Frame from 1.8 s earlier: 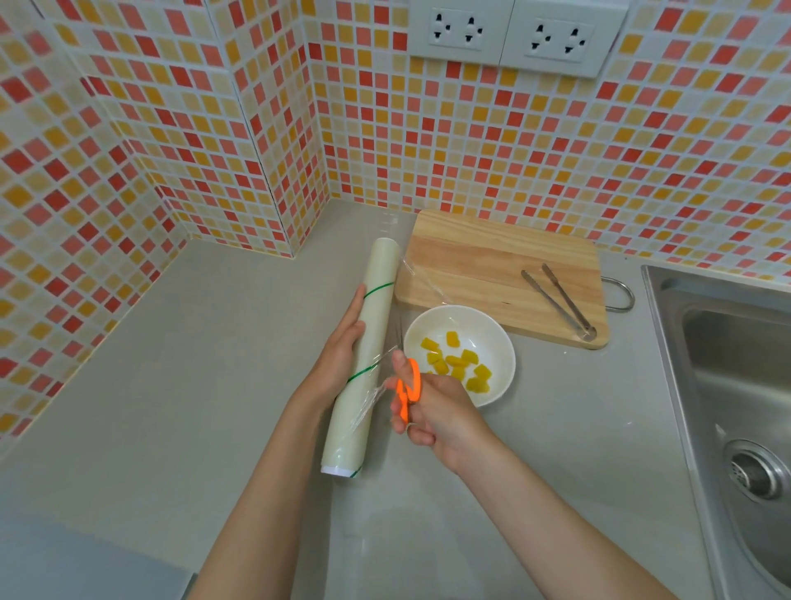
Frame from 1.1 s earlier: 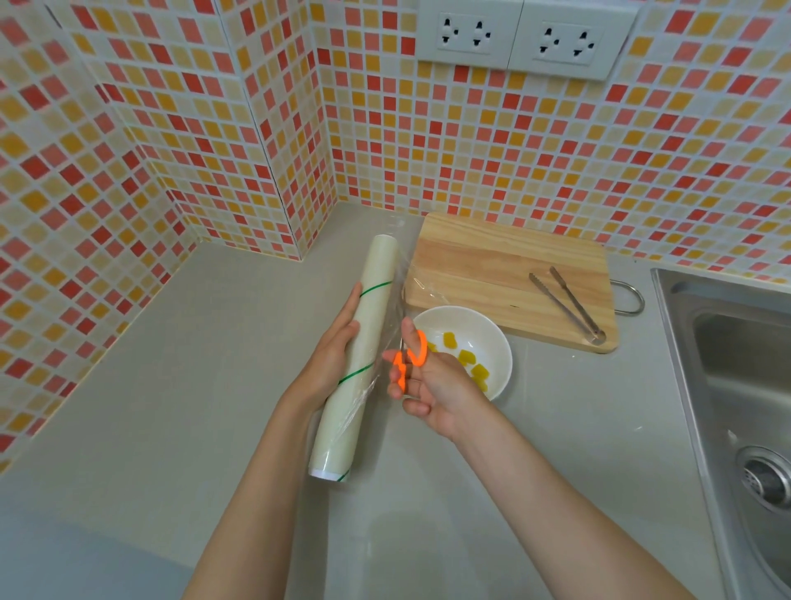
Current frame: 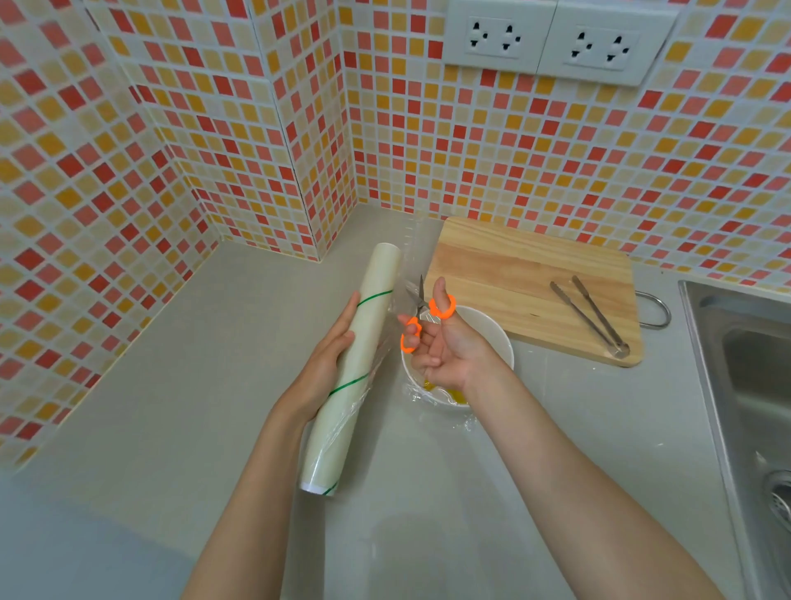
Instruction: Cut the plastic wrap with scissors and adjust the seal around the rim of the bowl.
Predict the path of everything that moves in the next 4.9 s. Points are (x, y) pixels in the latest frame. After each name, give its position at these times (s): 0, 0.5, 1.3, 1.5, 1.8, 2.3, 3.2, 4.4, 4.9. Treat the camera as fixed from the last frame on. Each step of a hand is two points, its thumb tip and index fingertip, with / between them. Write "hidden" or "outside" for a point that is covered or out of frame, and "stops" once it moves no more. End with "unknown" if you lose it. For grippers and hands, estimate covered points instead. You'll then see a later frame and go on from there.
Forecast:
plastic wrap roll with green stripes: (356, 364) (393, 368) (412, 383) (408, 383) (394, 376) (410, 374) (394, 412) (398, 403) (398, 403)
orange-handled scissors: (421, 310) (468, 312) (493, 316) (498, 310) (558, 294) (631, 409) (620, 429) (678, 436) (678, 436)
white bowl of yellow fruit pieces: (459, 356) (459, 356) (459, 356) (459, 356) (459, 356) (459, 356) (459, 356) (536, 379) (534, 385)
left hand: (349, 330)/(357, 288) (393, 334)/(397, 297) (410, 351)/(411, 311) (406, 350)/(410, 310) (390, 343)/(380, 309) (418, 353)/(398, 306) (401, 380)/(383, 332) (464, 322)/(455, 317) (488, 308)/(475, 291)
right hand: (436, 278)/(397, 322) (470, 282)/(432, 323) (477, 287)/(449, 322) (481, 281)/(457, 310) (531, 299)/(527, 295) (614, 425)/(621, 408) (613, 443)/(609, 436) (538, 336)/(550, 313) (510, 327)/(515, 326)

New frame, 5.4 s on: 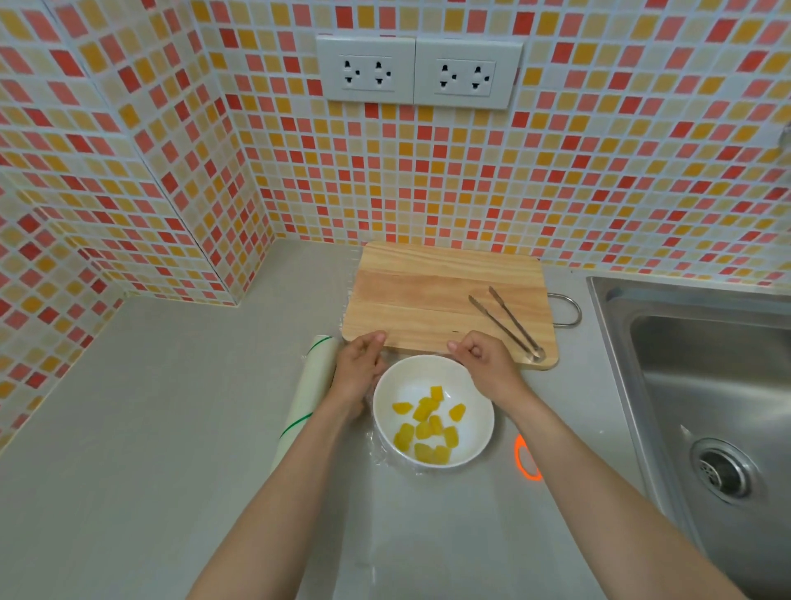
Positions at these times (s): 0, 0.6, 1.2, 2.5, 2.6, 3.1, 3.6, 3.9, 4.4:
white bowl of yellow fruit pieces: (433, 411) (430, 420) (432, 433) (447, 429) (447, 429) (437, 416) (437, 413) (442, 415) (443, 411)
left hand: (382, 334)/(387, 337) (392, 352)/(390, 339) (371, 378)/(380, 350) (366, 410)/(376, 385) (375, 388)/(386, 363) (377, 398)/(390, 375) (373, 416)/(382, 395) (361, 369)/(378, 352) (378, 371)/(413, 362)
right hand: (448, 345)/(465, 360) (446, 367)/(455, 362) (516, 372)/(475, 359) (558, 388)/(518, 357) (554, 406)/(519, 372) (535, 382)/(491, 360) (512, 403)/(503, 375) (522, 372)/(505, 344) (511, 361)/(475, 345)

